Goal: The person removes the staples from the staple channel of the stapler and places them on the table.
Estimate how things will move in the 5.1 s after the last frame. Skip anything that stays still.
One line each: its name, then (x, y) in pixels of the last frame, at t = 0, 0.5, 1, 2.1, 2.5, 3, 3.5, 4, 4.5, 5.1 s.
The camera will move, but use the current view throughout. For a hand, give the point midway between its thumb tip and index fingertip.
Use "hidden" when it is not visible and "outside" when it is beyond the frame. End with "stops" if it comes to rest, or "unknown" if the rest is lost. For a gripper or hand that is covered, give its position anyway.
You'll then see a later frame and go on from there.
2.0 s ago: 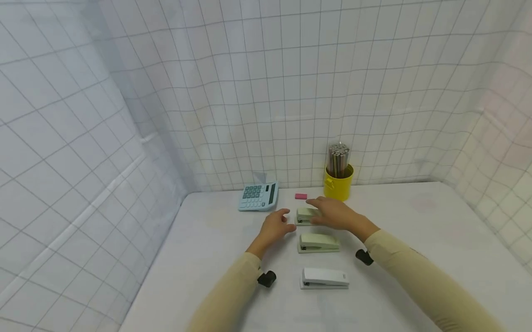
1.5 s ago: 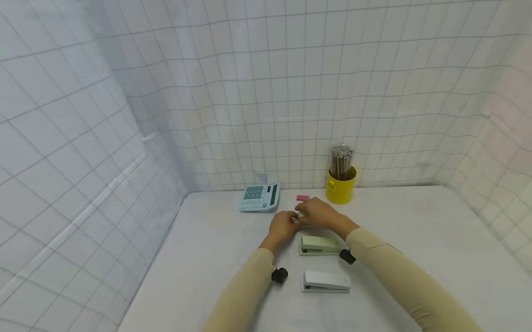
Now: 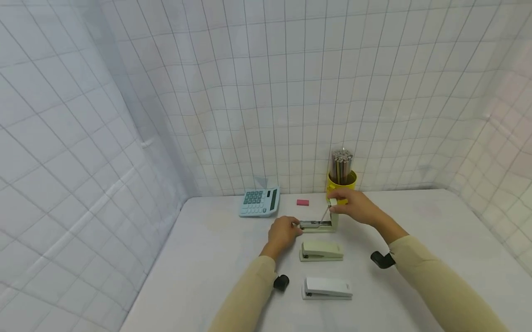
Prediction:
pale green stapler: (321, 225) (324, 225) (327, 225) (311, 228) (309, 228) (309, 228) (312, 228) (347, 220) (348, 220) (322, 227)
silver strip of staples: hidden hidden hidden hidden hidden hidden (306, 223) (306, 219) (308, 219) (327, 214)
right hand: (320, 203) (336, 202) (354, 215) (305, 221) (302, 224) (302, 224) (299, 220) (294, 218) (295, 221) (318, 213)

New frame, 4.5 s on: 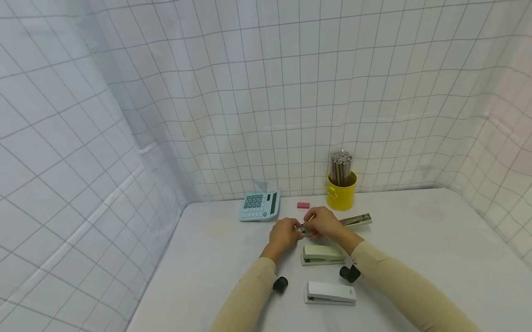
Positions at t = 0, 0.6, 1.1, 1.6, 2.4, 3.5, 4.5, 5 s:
pale green stapler: (349, 222) (322, 230) (326, 229) stops
pale green stapler: (322, 255) (322, 255) (322, 255) (322, 255) (322, 255) (322, 255) (311, 254) (310, 253)
silver strip of staples: (308, 221) (327, 216) (349, 219) (360, 232) (363, 240) hidden (363, 242) (363, 242)
left hand: (293, 232) (293, 232) (293, 232) (293, 232) (293, 231) (286, 250) (297, 260) (296, 261)
right hand: (296, 224) (319, 215) (343, 219) (352, 231) (357, 241) (329, 234) (295, 253) (295, 256)

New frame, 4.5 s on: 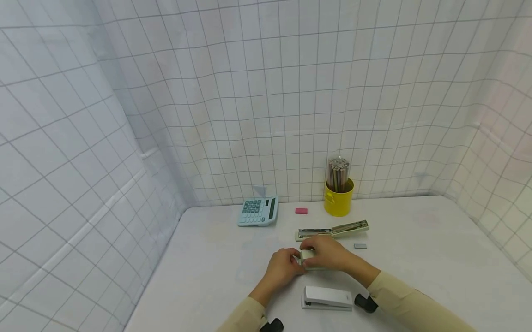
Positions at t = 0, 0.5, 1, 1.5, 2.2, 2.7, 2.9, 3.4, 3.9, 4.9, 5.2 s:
pale green stapler: (308, 258) (307, 258) (313, 260) (323, 260) (330, 261) (332, 261) (333, 261) (334, 261) (333, 261) (312, 264) (360, 255)
right hand: (293, 257) (292, 260) (297, 253) (309, 244) (337, 240) (350, 241) (356, 246) (365, 255) (343, 240) (305, 267) (301, 266)

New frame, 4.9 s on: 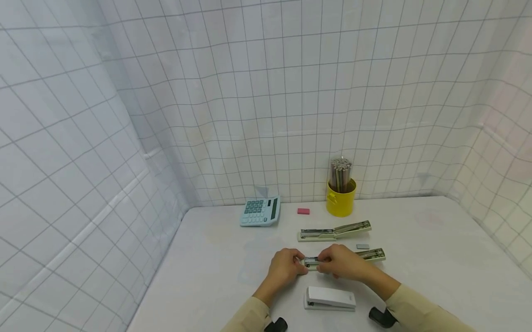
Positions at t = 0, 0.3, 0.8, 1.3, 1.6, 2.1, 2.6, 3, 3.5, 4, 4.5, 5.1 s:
pale green stapler: (314, 265) (362, 256) (362, 256) (358, 256) (358, 256) (364, 256) (332, 263) (336, 262) stops
silver strip of staples: (312, 259) (311, 259) (310, 260) (311, 253) (309, 254) (313, 253) (337, 251) (355, 259) (368, 273) (372, 279) (372, 280) hidden
left hand: (297, 265) (297, 265) (297, 265) (297, 265) (297, 265) (297, 265) (297, 265) (297, 265) (298, 264) (298, 265) (297, 264) (284, 272)
right hand: (308, 267) (304, 267) (302, 261) (298, 258) (297, 259) (303, 251) (329, 250) (348, 257) (360, 271) (365, 280) (367, 282) (346, 278)

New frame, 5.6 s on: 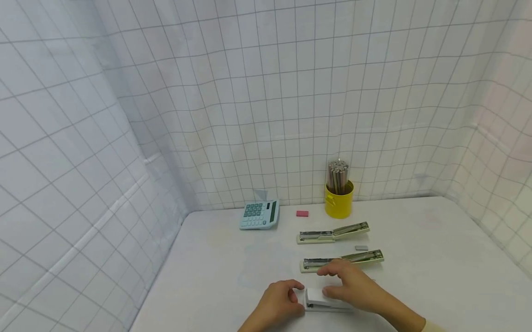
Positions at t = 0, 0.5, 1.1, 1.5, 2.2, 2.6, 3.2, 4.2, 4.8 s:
white stapler: (322, 298) (313, 296) (312, 297) (315, 296) (331, 301) (335, 302) (340, 302) (342, 302) (331, 302)
right hand: (311, 282) (297, 295) (295, 301) (301, 296) (326, 283) (341, 281) (369, 286) (381, 291) (324, 303)

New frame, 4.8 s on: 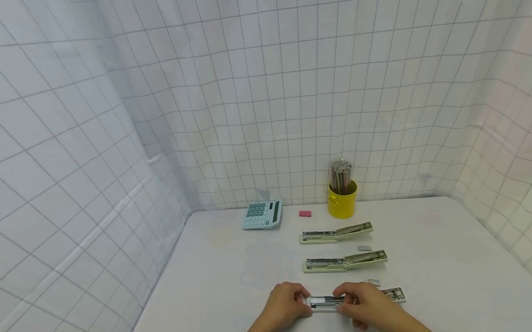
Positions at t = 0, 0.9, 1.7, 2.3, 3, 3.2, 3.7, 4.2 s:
white stapler: (334, 302) (322, 305) (322, 305) (323, 306) (376, 296) (377, 297) (375, 297) hidden
right hand: (327, 303) (315, 310) (317, 303) (315, 301) (313, 297) (309, 297) (307, 298) unknown

